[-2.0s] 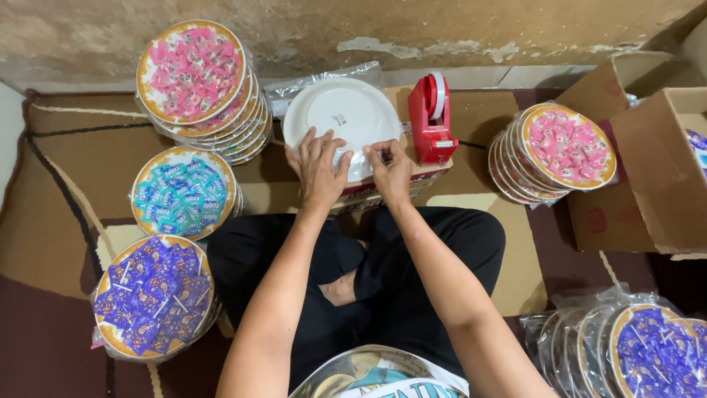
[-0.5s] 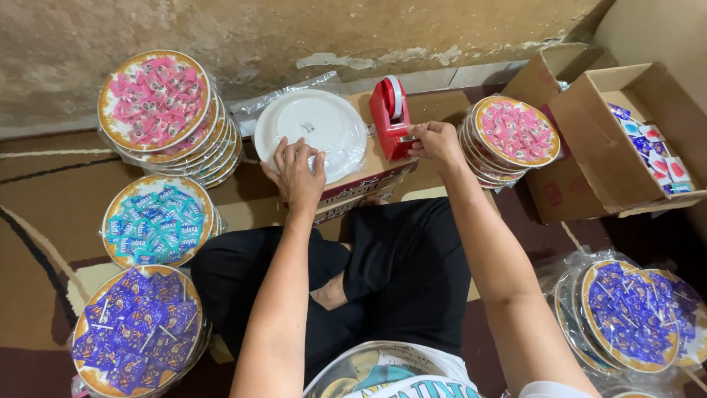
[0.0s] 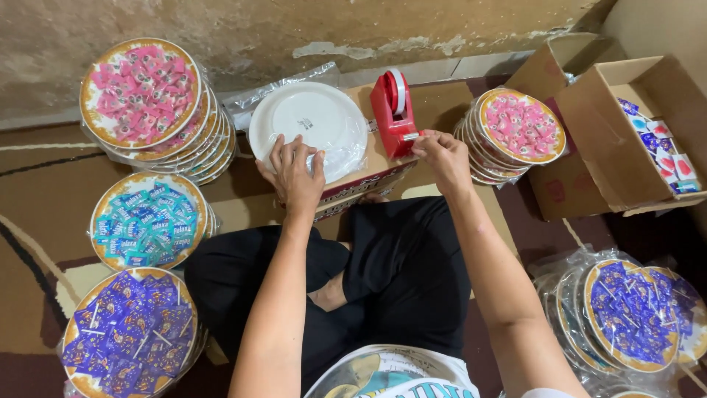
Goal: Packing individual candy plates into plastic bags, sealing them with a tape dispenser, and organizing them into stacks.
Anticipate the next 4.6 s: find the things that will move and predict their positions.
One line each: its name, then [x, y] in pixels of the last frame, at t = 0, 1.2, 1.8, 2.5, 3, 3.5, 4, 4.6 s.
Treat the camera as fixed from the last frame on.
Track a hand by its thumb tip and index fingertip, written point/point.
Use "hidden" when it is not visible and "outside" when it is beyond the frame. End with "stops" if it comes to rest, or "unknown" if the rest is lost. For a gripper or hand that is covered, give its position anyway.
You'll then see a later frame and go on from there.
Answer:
plastic-wrapped plate of purple candy: [308, 133] [307, 127] [304, 124] [304, 127] [305, 126] [306, 134] [315, 172] [304, 163]
left hand: [319, 154]/[316, 155] [321, 151]/[315, 153] [318, 152]/[313, 153] [315, 154]/[314, 154] [317, 153]/[313, 154] [314, 144]/[275, 131] [299, 185]/[273, 153] [316, 177]/[288, 159]
right hand: [415, 141]/[417, 140] [409, 162]/[407, 165] [335, 148]/[340, 130] [327, 152]/[326, 141] [332, 162]/[322, 141] [366, 199]/[359, 175] [377, 210]/[374, 187] [347, 217]/[347, 196]

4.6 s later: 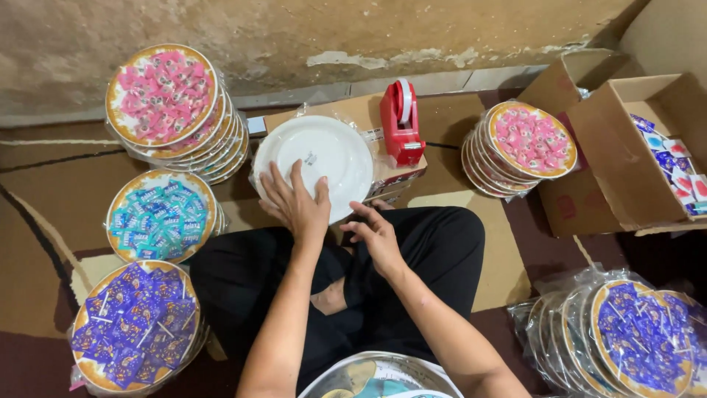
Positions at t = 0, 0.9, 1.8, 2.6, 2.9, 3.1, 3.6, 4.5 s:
plastic-wrapped plate of purple candy: [314, 168] [324, 144] stops
left hand: [324, 182]/[298, 163] [313, 158]/[311, 138] [342, 194]/[340, 189] [336, 183]/[334, 189] [334, 183]/[329, 186] [336, 179]/[330, 165] stops
right hand: [352, 223]/[353, 202] [393, 214]/[390, 201] [348, 190]/[348, 180] [351, 181]/[354, 181] [348, 179]/[356, 178] [346, 178]/[355, 176] [388, 163]/[387, 162] [423, 142]/[423, 148]

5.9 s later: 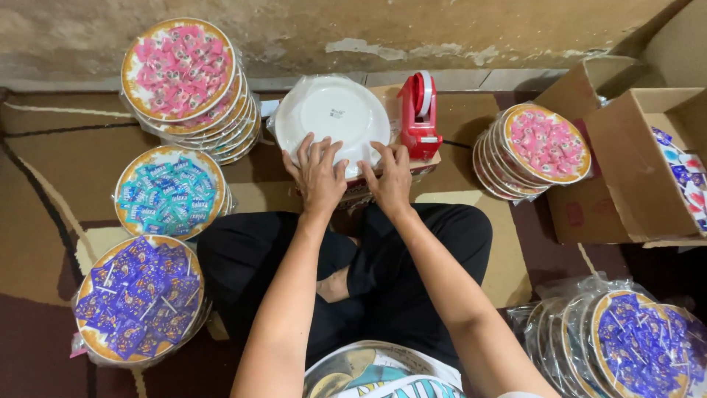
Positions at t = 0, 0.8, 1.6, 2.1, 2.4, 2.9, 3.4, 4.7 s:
left hand: [346, 159]/[340, 147] [345, 161]/[340, 147] [345, 162]/[340, 148] [345, 161]/[340, 148] [345, 161]/[340, 147] [346, 162]/[341, 148] [345, 162]/[340, 148] [339, 142]/[312, 127]
right hand: [362, 161]/[374, 143] [354, 166]/[354, 159] [354, 167]/[351, 162] [357, 164]/[360, 152] [373, 161]/[360, 155] [355, 167]/[353, 160] [356, 165]/[360, 152] [380, 200]/[375, 182]

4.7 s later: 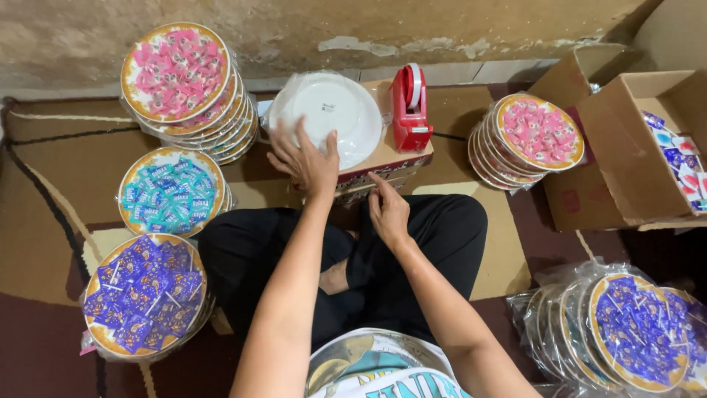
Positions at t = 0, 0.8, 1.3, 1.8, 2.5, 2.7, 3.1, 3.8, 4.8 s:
plastic-wrapped plate of purple candy: [327, 121] [322, 138] [328, 142] [334, 123] [333, 130] [333, 131] [333, 131] [336, 128] [334, 121]
left hand: [332, 135]/[304, 121] [299, 142]/[283, 114] [305, 147]/[301, 113] [311, 137]/[327, 131] [337, 175]/[337, 178] [337, 173]/[332, 167] [342, 179]/[343, 171] [341, 166]/[331, 175] [345, 160]/[336, 146]
right hand: [375, 191]/[369, 172] [388, 192]/[398, 170] [382, 184]/[375, 179] [354, 174]/[350, 173] [355, 175]/[358, 164] [352, 175]/[353, 170] [351, 178]/[350, 172] [353, 167]/[360, 170] [423, 126]/[429, 123]

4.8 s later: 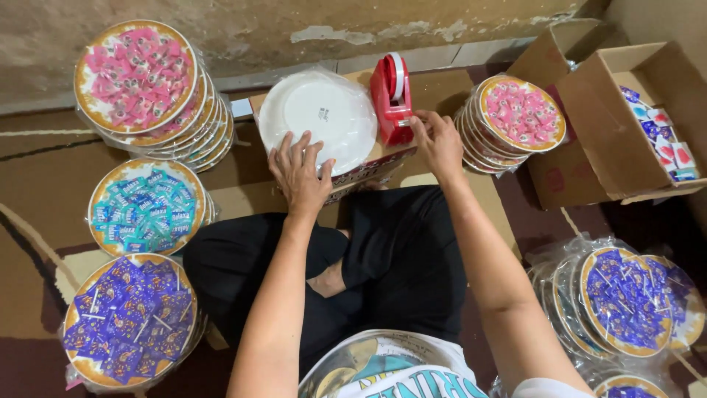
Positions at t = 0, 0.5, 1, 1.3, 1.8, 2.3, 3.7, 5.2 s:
plastic-wrapped plate of purple candy: [318, 122] [317, 122] [316, 122] [316, 122] [317, 124] [316, 121] [315, 120] [324, 168]
left hand: [332, 161]/[322, 147] [332, 161]/[323, 148] [331, 162]/[322, 147] [331, 161]/[322, 148] [333, 163]/[322, 149] [330, 161]/[321, 148] [327, 161]/[321, 147] [312, 201]/[329, 182]
right hand: [411, 120]/[415, 116] [410, 113]/[413, 118] [409, 128]/[410, 128] [410, 129]/[411, 131] [373, 164]/[378, 159] [346, 158]/[359, 139] [343, 176]/[333, 157] [377, 163]/[383, 153]

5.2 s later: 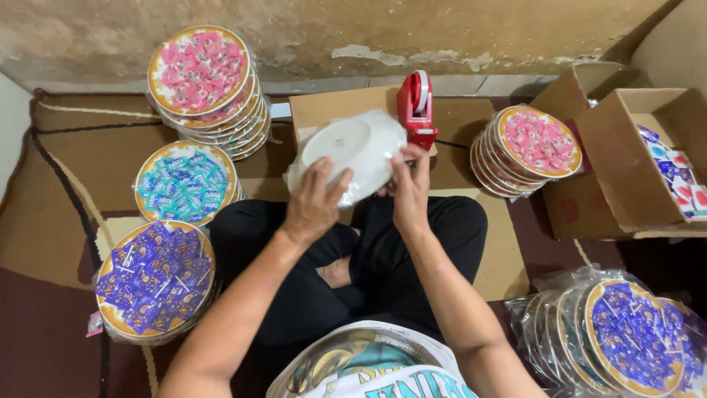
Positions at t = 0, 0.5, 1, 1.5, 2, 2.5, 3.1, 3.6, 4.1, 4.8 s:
plastic-wrapped plate of purple candy: [349, 158] [333, 196] [283, 221] [127, 278] [148, 276] [148, 276] [155, 273] [155, 273] hidden hidden
left hand: [334, 186]/[351, 169] [273, 193]/[269, 184] [212, 236]/[221, 227] [60, 327]/[58, 317] [97, 314]/[91, 315] [102, 310]/[90, 315] [227, 207]/[197, 187] [344, 182]/[331, 156] [478, 183]/[473, 163] [606, 285]/[597, 270]
right hand: [396, 159]/[403, 153] [393, 158]/[394, 154] [325, 171]/[324, 164] [148, 245]/[156, 228] [172, 251]/[182, 227] [174, 247]/[173, 226] [280, 185]/[285, 151] [380, 176]/[390, 155] [535, 208]/[550, 193] [668, 351]/[690, 371]

